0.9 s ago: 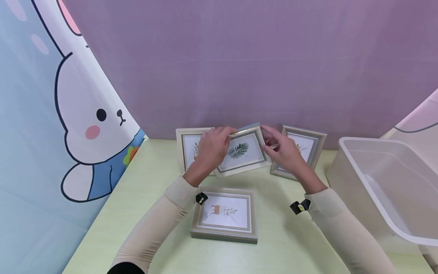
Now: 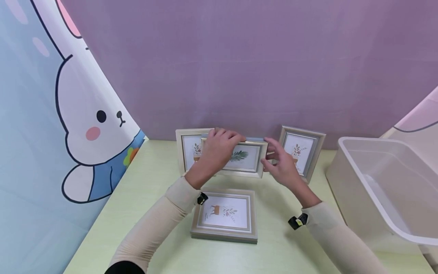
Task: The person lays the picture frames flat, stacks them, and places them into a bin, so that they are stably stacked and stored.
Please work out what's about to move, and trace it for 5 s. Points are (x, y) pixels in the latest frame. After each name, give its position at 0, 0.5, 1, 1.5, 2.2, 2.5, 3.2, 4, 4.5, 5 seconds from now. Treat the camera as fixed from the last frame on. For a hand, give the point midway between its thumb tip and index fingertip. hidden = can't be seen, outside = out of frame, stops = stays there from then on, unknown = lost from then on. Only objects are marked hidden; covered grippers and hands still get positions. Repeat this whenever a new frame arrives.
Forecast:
picture frame with green leaf print: (235, 157) (238, 157) (240, 158) (241, 160) (238, 160) (238, 160) (240, 159) (239, 161) (232, 173) (228, 186)
left hand: (238, 140) (231, 139) (215, 139) (212, 137) (211, 136) (211, 135) (211, 137) (211, 139) (206, 146) (202, 157)
right hand: (262, 149) (265, 151) (269, 152) (270, 154) (269, 154) (269, 154) (269, 154) (269, 155) (261, 163) (256, 174)

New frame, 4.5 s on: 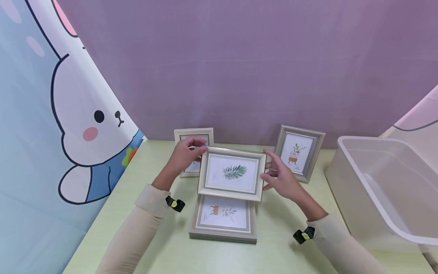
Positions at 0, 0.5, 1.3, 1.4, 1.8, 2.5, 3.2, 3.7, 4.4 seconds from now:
picture frame with green leaf print: (232, 174) (228, 186) (224, 199) (225, 202) (224, 204) (224, 207) stops
left hand: (205, 146) (201, 157) (200, 172) (200, 173) (200, 176) (200, 181) (200, 182) (187, 164) (172, 153)
right hand: (261, 163) (255, 174) (251, 186) (251, 187) (250, 189) (250, 192) (250, 193) (248, 161) (222, 130)

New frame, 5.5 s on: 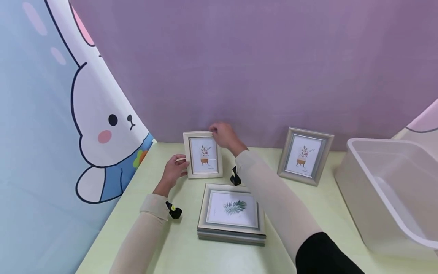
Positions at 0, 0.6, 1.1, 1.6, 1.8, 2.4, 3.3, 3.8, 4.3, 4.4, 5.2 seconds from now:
cream picture frame with potted plant print: (204, 155) (204, 154) (204, 152) (206, 152) (207, 151) (210, 150) (216, 148) (220, 151) (225, 156) (226, 157) (231, 162)
left hand: (186, 160) (185, 158) (186, 156) (186, 153) (187, 152) (189, 148) (196, 140) (202, 138) (212, 140) (213, 141) (222, 146)
right hand: (209, 132) (209, 131) (210, 129) (215, 130) (217, 130) (225, 131) (240, 140) (246, 150) (252, 164) (253, 166) (258, 170)

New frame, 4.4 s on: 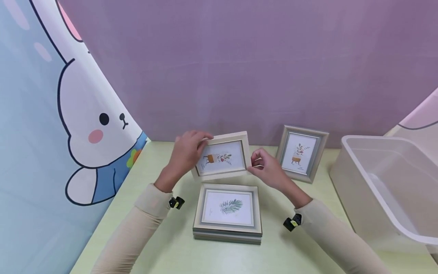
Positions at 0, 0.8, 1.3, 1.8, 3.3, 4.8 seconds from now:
cream picture frame with potted plant print: (221, 156) (227, 161) (229, 163) (232, 164) (236, 163) (235, 165)
left hand: (208, 140) (217, 145) (220, 146) (223, 148) (207, 145) (208, 143)
right hand: (249, 165) (254, 169) (257, 151) (256, 153) (263, 154) (264, 155)

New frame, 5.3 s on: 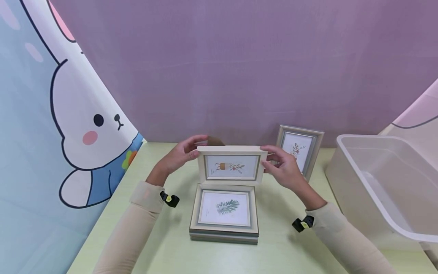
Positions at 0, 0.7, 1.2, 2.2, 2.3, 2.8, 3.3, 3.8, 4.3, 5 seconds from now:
cream picture frame with potted plant print: (231, 166) (232, 165) (233, 166) (231, 181) (231, 183) (229, 190) (229, 196) (227, 201) stops
left hand: (203, 145) (202, 147) (202, 148) (203, 156) (203, 158) (202, 167) (202, 173) (201, 177) (200, 178) (203, 175)
right hand: (261, 156) (261, 157) (261, 158) (256, 164) (255, 167) (254, 173) (253, 179) (251, 184) stops

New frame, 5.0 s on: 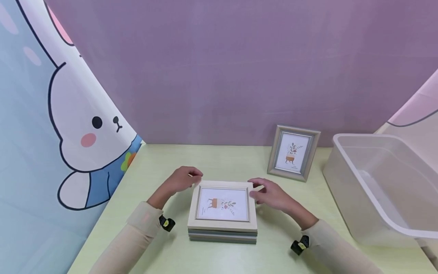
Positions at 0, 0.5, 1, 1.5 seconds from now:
left hand: (200, 177) (217, 161) (241, 145) (263, 138)
right hand: (247, 188) (255, 169) (272, 132) (284, 120)

